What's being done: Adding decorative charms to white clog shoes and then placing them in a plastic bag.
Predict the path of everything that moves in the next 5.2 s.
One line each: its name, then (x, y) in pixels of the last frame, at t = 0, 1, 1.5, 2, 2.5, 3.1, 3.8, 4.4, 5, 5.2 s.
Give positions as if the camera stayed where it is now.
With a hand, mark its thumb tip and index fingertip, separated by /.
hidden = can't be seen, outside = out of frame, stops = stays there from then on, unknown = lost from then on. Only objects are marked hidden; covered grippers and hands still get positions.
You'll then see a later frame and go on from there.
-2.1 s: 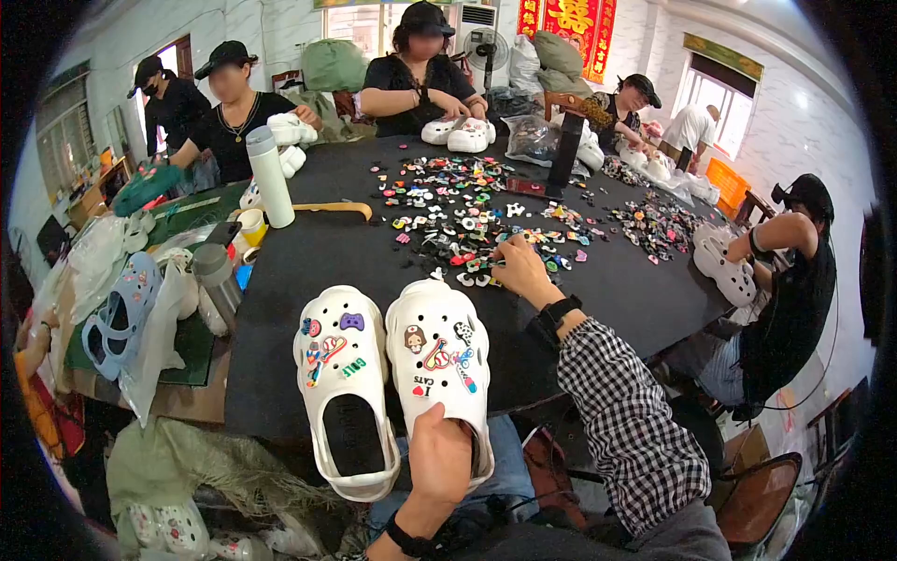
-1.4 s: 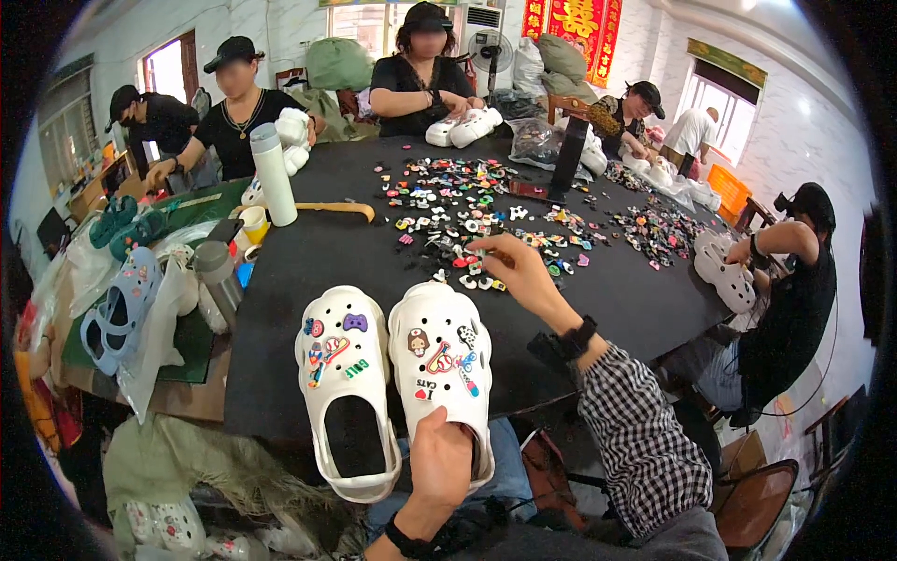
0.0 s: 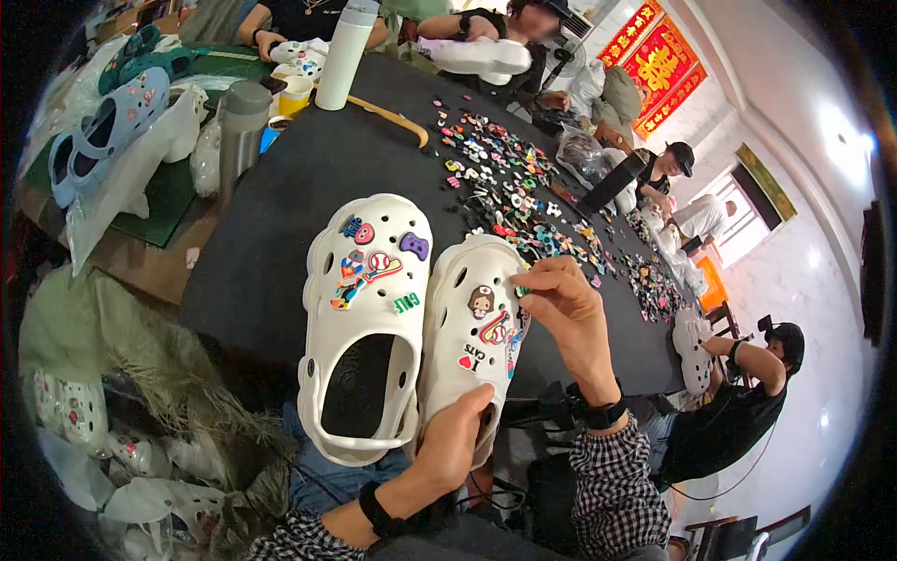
small green charm: (520, 290) (514, 286) (512, 282) (505, 276) (513, 291) (504, 295) (511, 295) (518, 295) (508, 291) (520, 299)
left hand: (483, 390)/(498, 389) (483, 383)/(496, 376) (485, 385)/(499, 386) (478, 374)/(500, 371) (483, 397)/(490, 389) (477, 397)/(493, 392) (474, 394)/(480, 379) (491, 405)/(501, 389) (494, 397)/(500, 379) (488, 406)/(504, 394)
right hand: (520, 305)/(517, 283) (521, 308)/(529, 293) (519, 294)/(529, 284) (512, 285)/(521, 265) (509, 313)/(479, 234) (503, 308)/(494, 235) (508, 313)/(494, 241) (515, 310)/(498, 238) (501, 305)/(490, 241) (513, 317)/(500, 238)

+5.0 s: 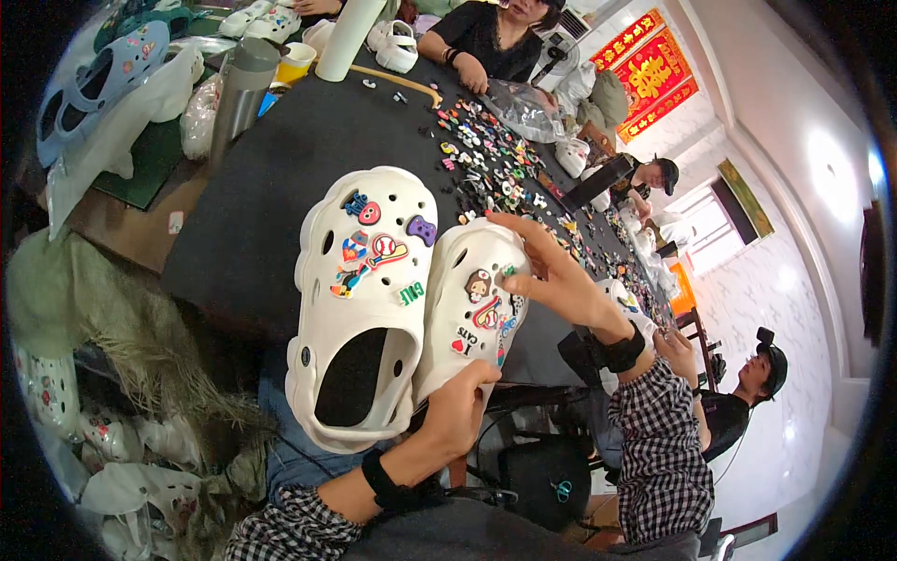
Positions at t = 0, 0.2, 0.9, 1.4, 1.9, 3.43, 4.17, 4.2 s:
small green charm: (509, 272) (521, 280) (520, 277) (502, 274) (515, 282) (508, 294) (525, 258) (524, 253)
left hand: (483, 379)/(490, 361) (479, 387)/(496, 375) (473, 385)/(483, 365) (480, 381)/(487, 355) (484, 374)/(496, 352) (464, 355)/(476, 325) (452, 351)/(451, 308) (451, 351)/(450, 308)
right hand: (502, 286)/(493, 222) (515, 297)/(503, 220) (518, 291)/(501, 222) (498, 284)/(495, 223) (513, 301)/(497, 224) (509, 311)/(500, 225) (516, 270)/(511, 240) (519, 265)/(514, 237)

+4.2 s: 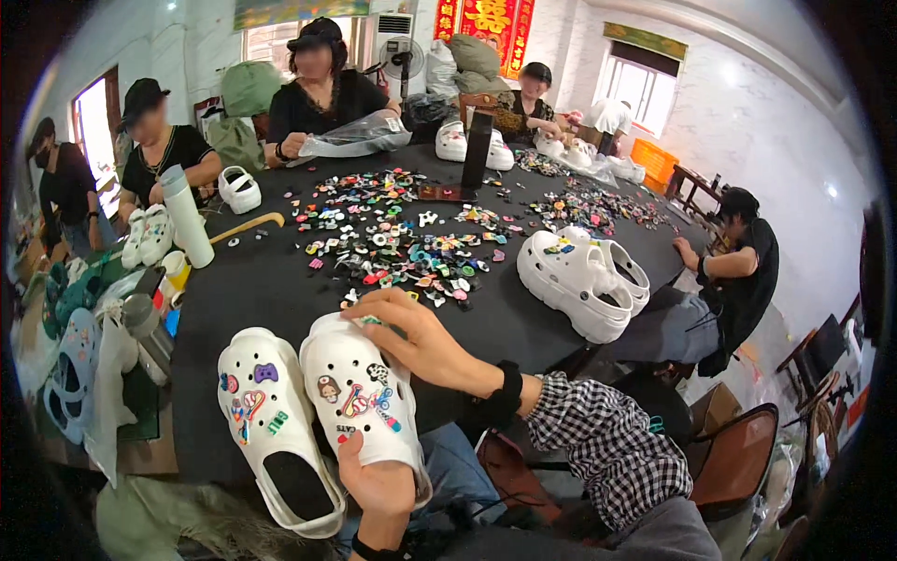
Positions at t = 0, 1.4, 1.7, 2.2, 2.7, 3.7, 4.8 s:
small orange charm: hidden hidden hidden hidden hidden (428, 259) (368, 356)
right hand: (370, 333)/(350, 315) (440, 256)/(437, 253) (443, 257)/(439, 258) (441, 265)/(432, 262) (428, 268)/(422, 264) (426, 259)/(429, 258) (374, 359)/(376, 348)

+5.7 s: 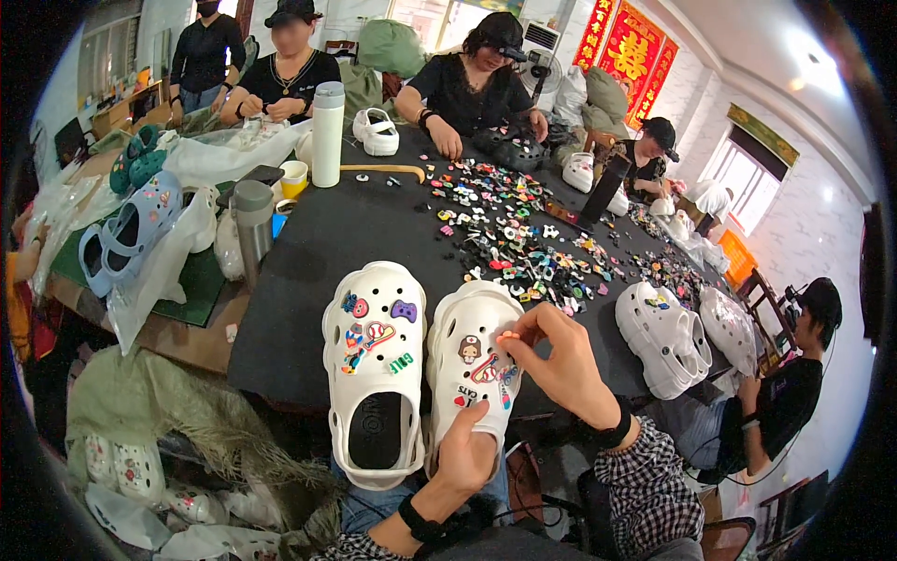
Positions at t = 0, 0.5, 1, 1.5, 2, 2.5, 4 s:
white clog with nurse and cats charms: (474, 380) (473, 379) (474, 376) (472, 378) (470, 377) (466, 379) (482, 358)
small orange charm: (506, 337) (496, 340) (489, 338) (494, 348) (501, 332) (496, 335) (462, 310)
left hand: (480, 401)/(493, 383) (481, 401)/(498, 385) (485, 399)/(491, 370) (480, 400)/(487, 370) (481, 402)/(479, 368) (472, 405)/(483, 378) (487, 425)/(481, 361)
right hand: (504, 343)/(522, 334) (499, 346)/(515, 323) (491, 344)/(484, 282) (499, 358)/(505, 339) (505, 338)/(518, 327) (498, 341)/(511, 330) (466, 315)/(467, 309)

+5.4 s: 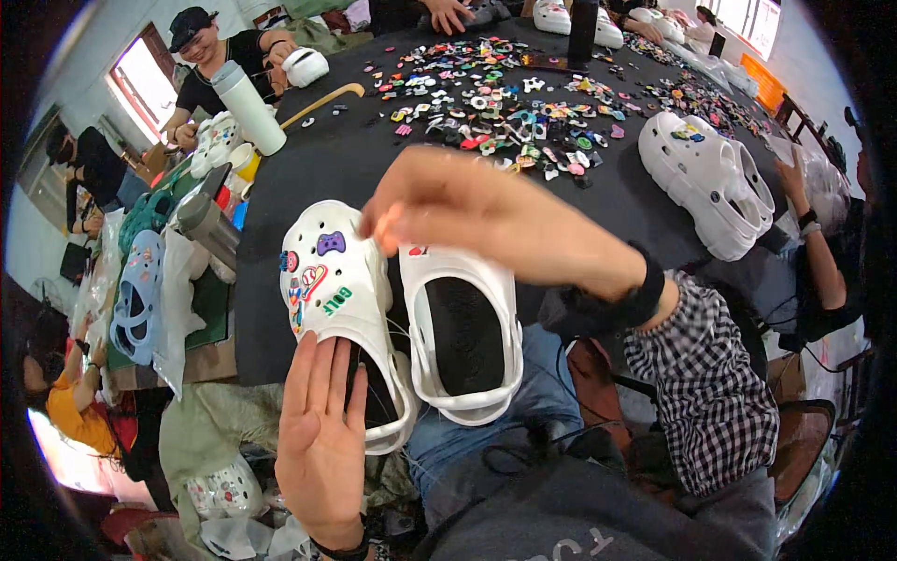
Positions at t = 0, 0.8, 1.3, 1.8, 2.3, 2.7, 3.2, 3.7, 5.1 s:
white clog with golf and purple controller charms: (341, 316) (341, 316) (342, 314) (348, 314) (353, 317) (362, 320) (363, 322) (365, 322) (354, 331)
small orange charm: (388, 222) (383, 373) (472, 417) (493, 469) (486, 359) (352, 304) (363, 299) (362, 303) (350, 317)
left hand: (308, 421)/(309, 340) (301, 448)/(289, 382) (329, 361)/(360, 340) (361, 328)/(355, 296) (365, 342)/(357, 305) (380, 345)/(369, 310) (381, 342)/(371, 306) (387, 344)/(384, 308) (370, 360)/(376, 340)
right hand: (395, 239)/(390, 238) (395, 375)/(390, 358) (481, 422)/(480, 403) (502, 470)/(491, 451) (496, 372)/(483, 355) (365, 305)/(361, 293) (366, 300)/(372, 281) (372, 296)/(310, 228) (375, 317)/(293, 241)

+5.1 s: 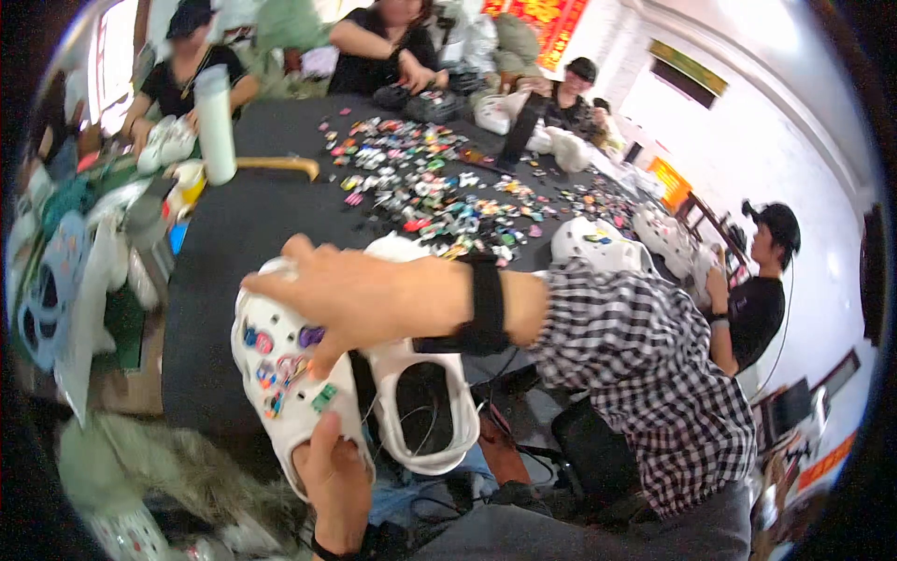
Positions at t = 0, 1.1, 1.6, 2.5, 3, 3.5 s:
small orange charm: (308, 369) (299, 371) (300, 376) (321, 389) (324, 407) hidden
left hand: (320, 414)/(319, 395) (304, 414)/(307, 391) (313, 414)/(310, 394) (329, 402)/(312, 377) stops
right hand: (332, 371)/(257, 283) (323, 377)/(252, 291) (318, 380)/(251, 294) (333, 391)/(269, 291) (330, 404)/(266, 297) (328, 387)/(261, 309)

